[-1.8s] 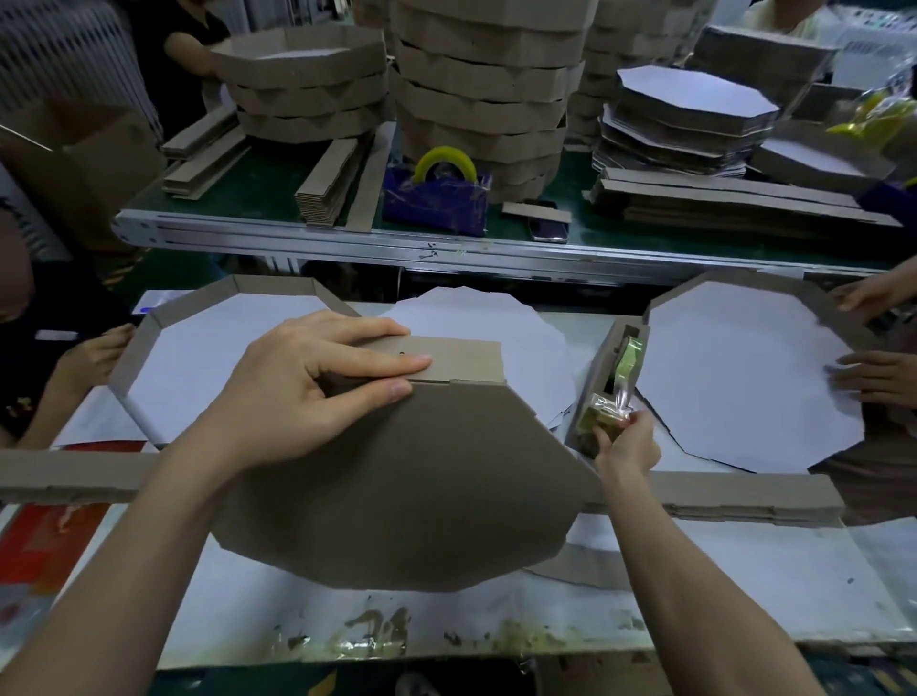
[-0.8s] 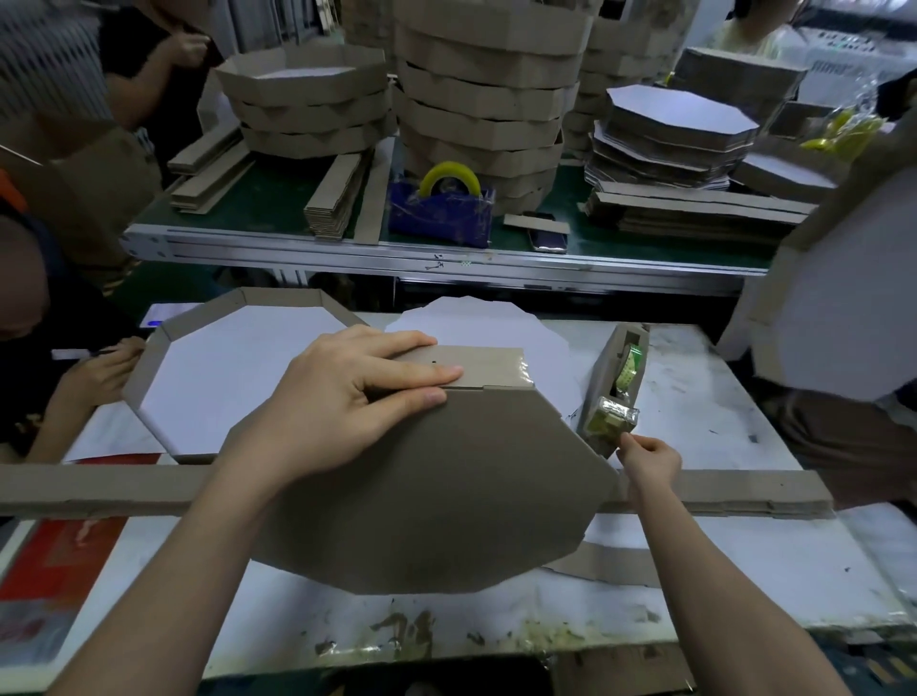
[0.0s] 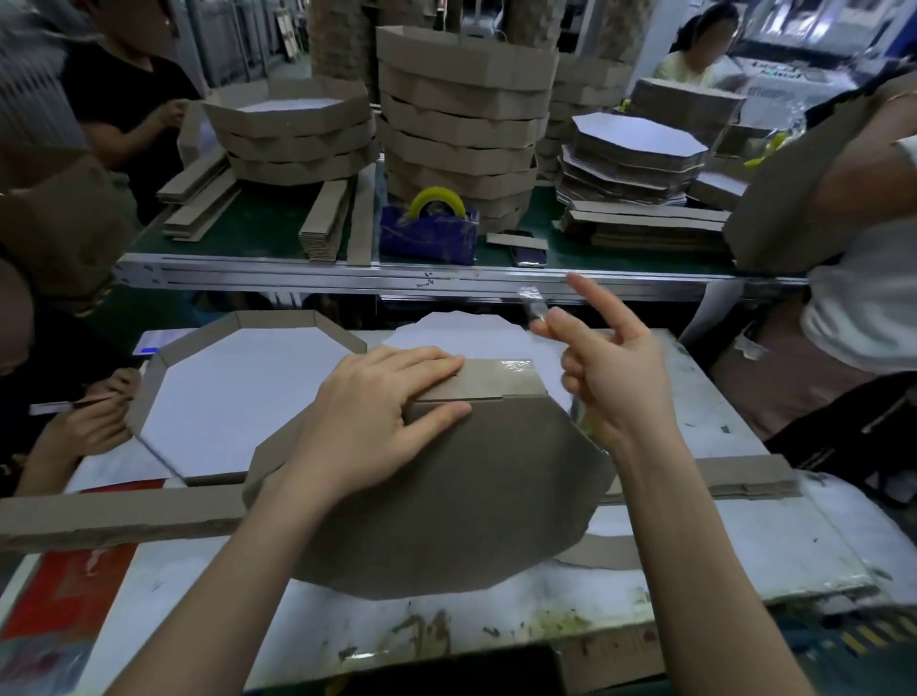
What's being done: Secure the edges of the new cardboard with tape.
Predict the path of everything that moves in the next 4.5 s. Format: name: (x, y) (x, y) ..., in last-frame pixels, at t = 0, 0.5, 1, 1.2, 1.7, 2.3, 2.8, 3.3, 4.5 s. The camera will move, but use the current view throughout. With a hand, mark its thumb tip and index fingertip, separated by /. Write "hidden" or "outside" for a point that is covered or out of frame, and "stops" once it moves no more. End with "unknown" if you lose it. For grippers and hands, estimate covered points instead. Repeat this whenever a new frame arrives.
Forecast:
polygonal brown cardboard tray: (437, 481) (417, 502) (417, 510) (418, 507) (419, 497) (418, 489) (406, 489) (452, 479) (432, 492)
piece of clear tape: (534, 304) (476, 400) (480, 433) (474, 431) (475, 430) hidden hidden hidden hidden
left hand: (464, 402)/(461, 352) (460, 425)/(462, 333) (459, 429)/(482, 386) (452, 422)/(488, 385) (498, 404)/(501, 377) (480, 421)/(462, 362) (520, 424)/(492, 312) (455, 427)/(436, 309) (446, 436)/(446, 361)
right hand: (545, 316)/(565, 274) (511, 430)/(494, 417) (513, 466)/(493, 451) (502, 481)/(469, 445) (494, 464)/(467, 439) (602, 407)/(575, 425) (503, 368)/(490, 386) (520, 352)/(530, 382) (468, 384)/(476, 394)

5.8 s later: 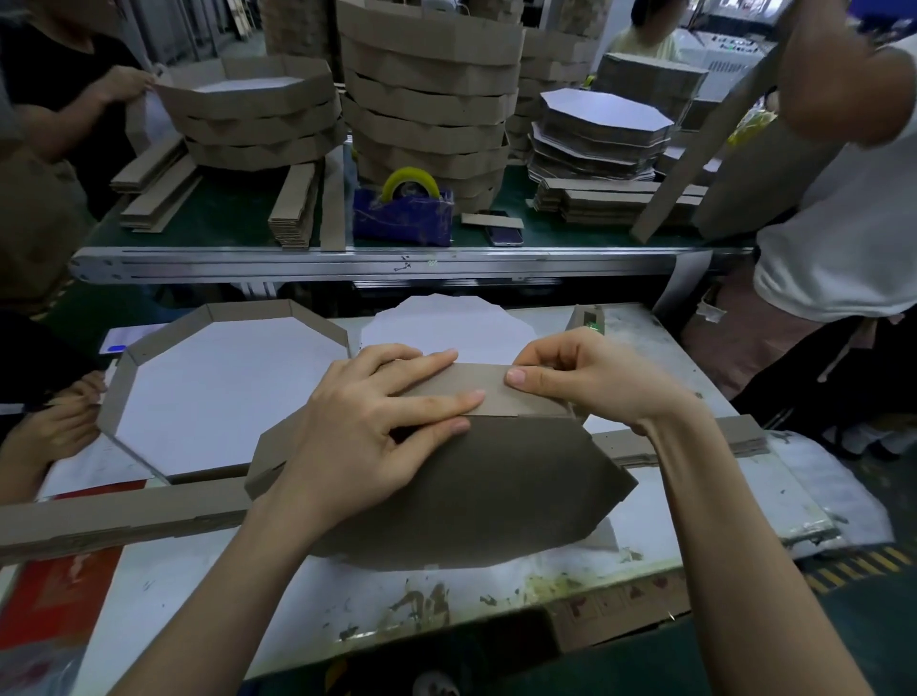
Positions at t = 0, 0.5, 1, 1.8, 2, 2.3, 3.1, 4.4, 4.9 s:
polygonal brown cardboard tray: (447, 474) (458, 453) (486, 428) (490, 419) (489, 419) (484, 419) (460, 439) (421, 494) (418, 488)
grey tape dispenser: (587, 319) (587, 319) (600, 345) (602, 341) (587, 354) stops
piece of clear tape: hidden hidden hidden hidden hidden (575, 397) (560, 305) (479, 437) (468, 442)
left hand: (461, 415)/(480, 387) (474, 381)/(492, 356) (482, 358)/(495, 340) (485, 349)/(495, 331) (484, 349)/(496, 331) (483, 349)/(494, 333) (472, 371)/(483, 345) (457, 427)/(470, 381) (472, 413)/(496, 386)
right hand: (507, 368)/(504, 388) (572, 335)/(563, 332) (581, 385)/(585, 384) (580, 384)/(575, 387) (572, 397)/(572, 400) (574, 399)/(571, 399) (566, 293)/(592, 260) (494, 455)/(480, 453) (485, 446)/(471, 431)

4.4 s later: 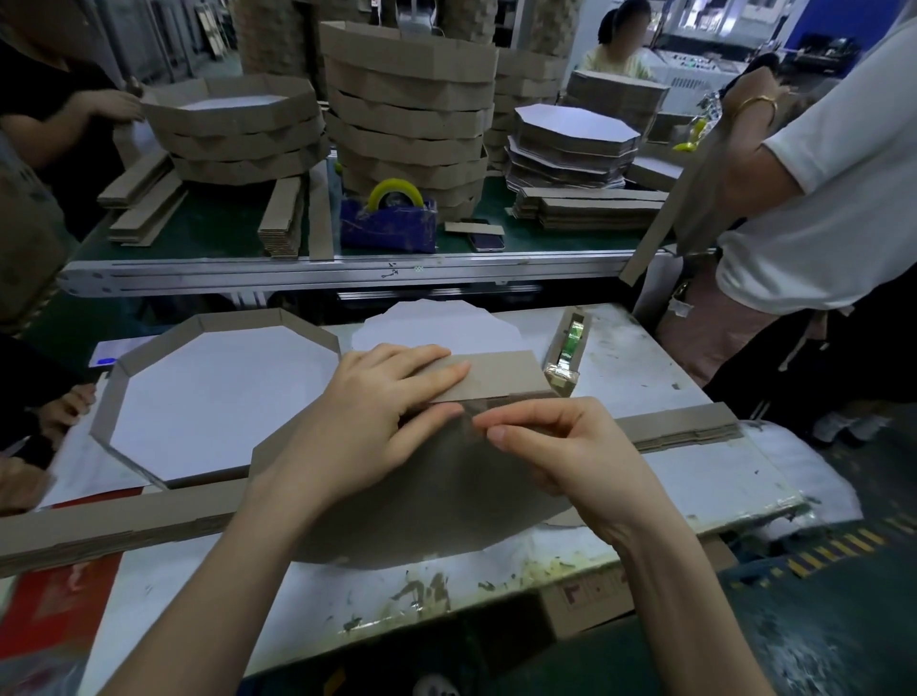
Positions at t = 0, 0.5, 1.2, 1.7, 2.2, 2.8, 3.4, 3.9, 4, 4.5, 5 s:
polygonal brown cardboard tray: (423, 468) (420, 460) (426, 448) (419, 449) (430, 447) (418, 456) (412, 457) (427, 445) (432, 439) (456, 417) (460, 408)
left hand: (453, 403)/(463, 365) (467, 389)/(487, 368) (458, 417)/(441, 344) (542, 399)/(521, 293) (404, 418)/(379, 332) (421, 405)/(418, 346) (413, 402)/(419, 353) (455, 377)/(471, 356) (460, 372)/(476, 353) (455, 356)/(469, 333) (453, 353)/(464, 332)
right hand: (488, 429)/(475, 426) (479, 423)/(466, 408) (539, 311)/(526, 295) (510, 332)/(530, 375) (462, 326)/(471, 350) (471, 349)/(468, 366) (459, 351)/(458, 366) (505, 311)/(496, 326) (530, 309)/(519, 316) (553, 371)/(569, 379) (540, 371)/(560, 376)

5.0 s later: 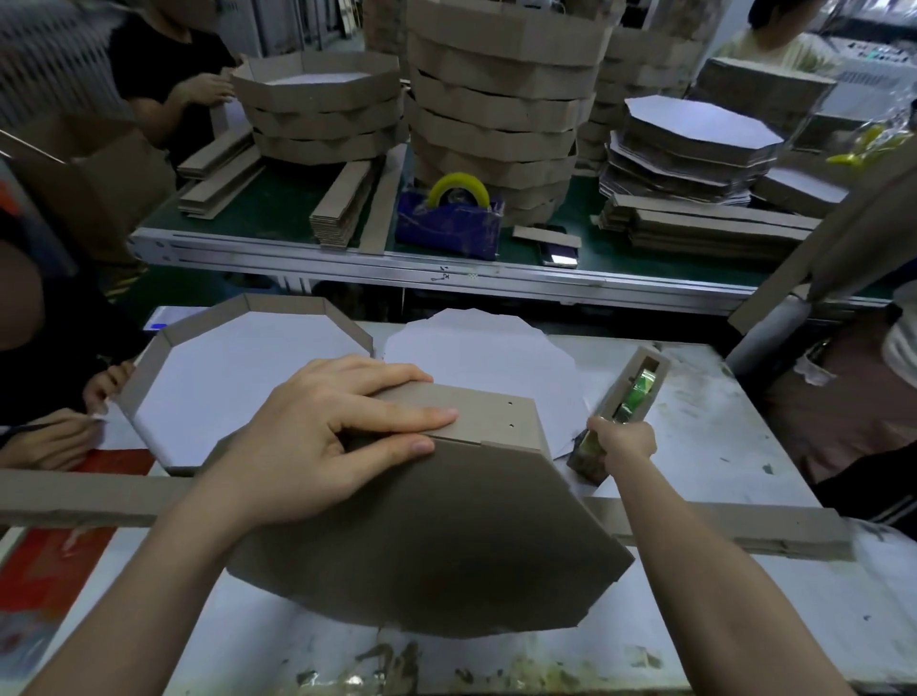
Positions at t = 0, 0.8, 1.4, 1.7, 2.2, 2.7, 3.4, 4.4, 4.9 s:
polygonal brown cardboard tray: (423, 517) (421, 507) (419, 506) (406, 509) (361, 555) (327, 602) (309, 620) (323, 592) (346, 589)
piece of clear tape: hidden hidden (620, 460) (615, 449) (535, 333) (450, 479) (410, 537) (421, 524) (442, 527)
left hand: (428, 437)/(457, 405) (441, 420)/(470, 388) (435, 417)/(462, 384) (432, 412)/(457, 379) (413, 468)/(447, 430) (393, 509)/(403, 410) (368, 536)/(425, 476) (373, 502)/(438, 468) (379, 503)/(438, 463)
right hand: (588, 424)/(612, 434) (624, 441)/(618, 462) (612, 471)/(604, 485) (626, 453)/(623, 457) (531, 330)/(589, 277) (438, 433)/(460, 388) (417, 517)/(443, 474) (551, 475)/(530, 439) (466, 515)/(456, 441)

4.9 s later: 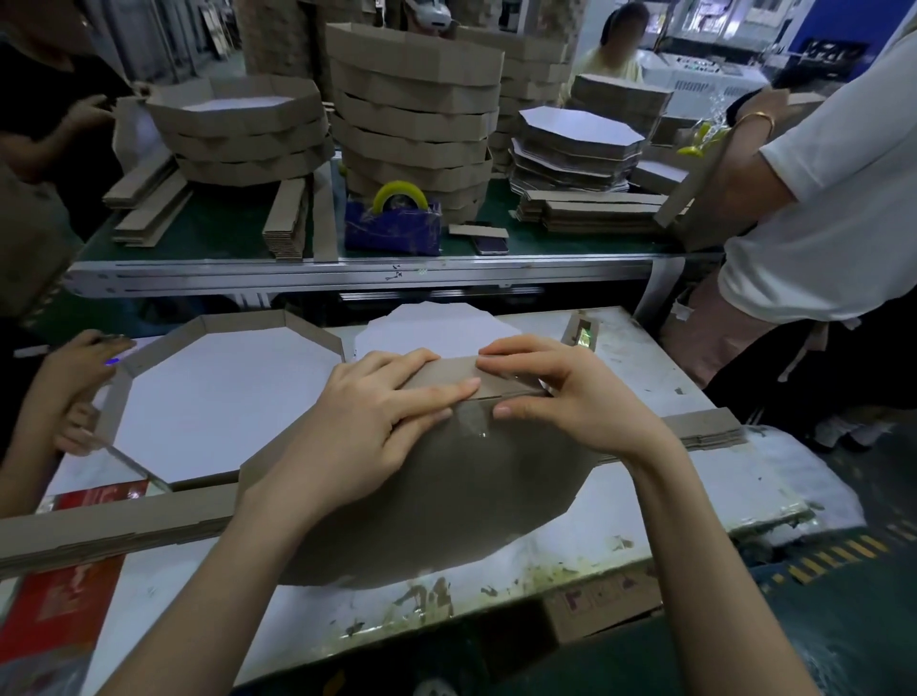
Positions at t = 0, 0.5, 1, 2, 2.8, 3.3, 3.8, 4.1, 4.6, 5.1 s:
polygonal brown cardboard tray: (423, 476) (424, 475) (428, 475) (422, 485) (412, 479) (432, 444) (453, 422) (457, 416) (452, 423) (439, 429)
grey tape dispenser: (580, 334) (580, 334) (580, 334) (580, 334) (580, 334) (580, 334) (576, 351) (581, 343) (577, 351) (573, 356)
left hand: (442, 402)/(475, 371) (478, 395)/(477, 376) (462, 445)/(454, 323) (451, 426)/(431, 339) (437, 410)/(445, 373) (440, 369)/(449, 340) (443, 351)/(447, 331) (450, 347)/(456, 323) (442, 349)/(445, 323) (426, 349)/(433, 325)
right hand: (495, 411)/(476, 363) (495, 411)/(479, 364) (490, 410)/(476, 363) (447, 380)/(446, 384) (447, 367)/(448, 381) (573, 354)/(569, 355) (563, 377)/(571, 379) (575, 352)/(566, 360) (560, 388)/(557, 395) (566, 361)/(563, 360)

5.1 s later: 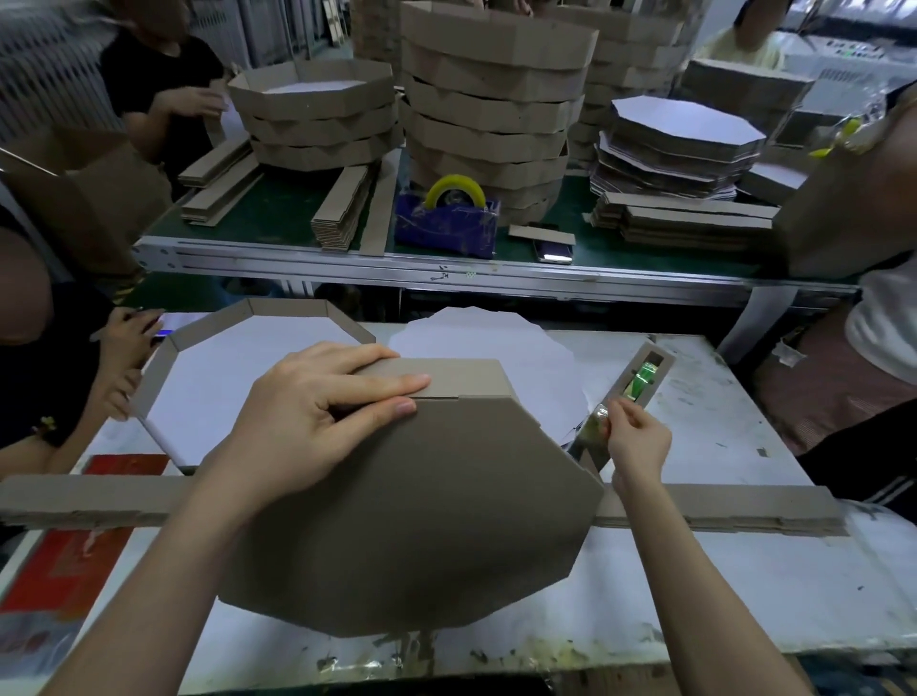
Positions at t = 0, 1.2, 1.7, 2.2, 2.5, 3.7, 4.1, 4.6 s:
polygonal brown cardboard tray: (404, 499) (312, 591) (311, 594) (342, 573) (345, 568) (366, 542) (388, 572) (374, 578)
piece of clear tape: (602, 412) (407, 467) (399, 503) (427, 483) hidden hidden hidden hidden
left hand: (404, 397)/(425, 363) (373, 485)/(395, 401) (357, 498)/(411, 440) (420, 452)/(438, 461) (423, 440)/(440, 437) (422, 480)/(423, 335) (377, 496)/(363, 367) (394, 513)/(414, 426)
right hand: (613, 406)/(611, 402) (414, 448)/(448, 393) (399, 485)/(441, 403) (425, 468)/(459, 405) (424, 473)/(464, 397) (492, 397)/(482, 415) (450, 427)/(458, 431) (444, 445)/(438, 438)

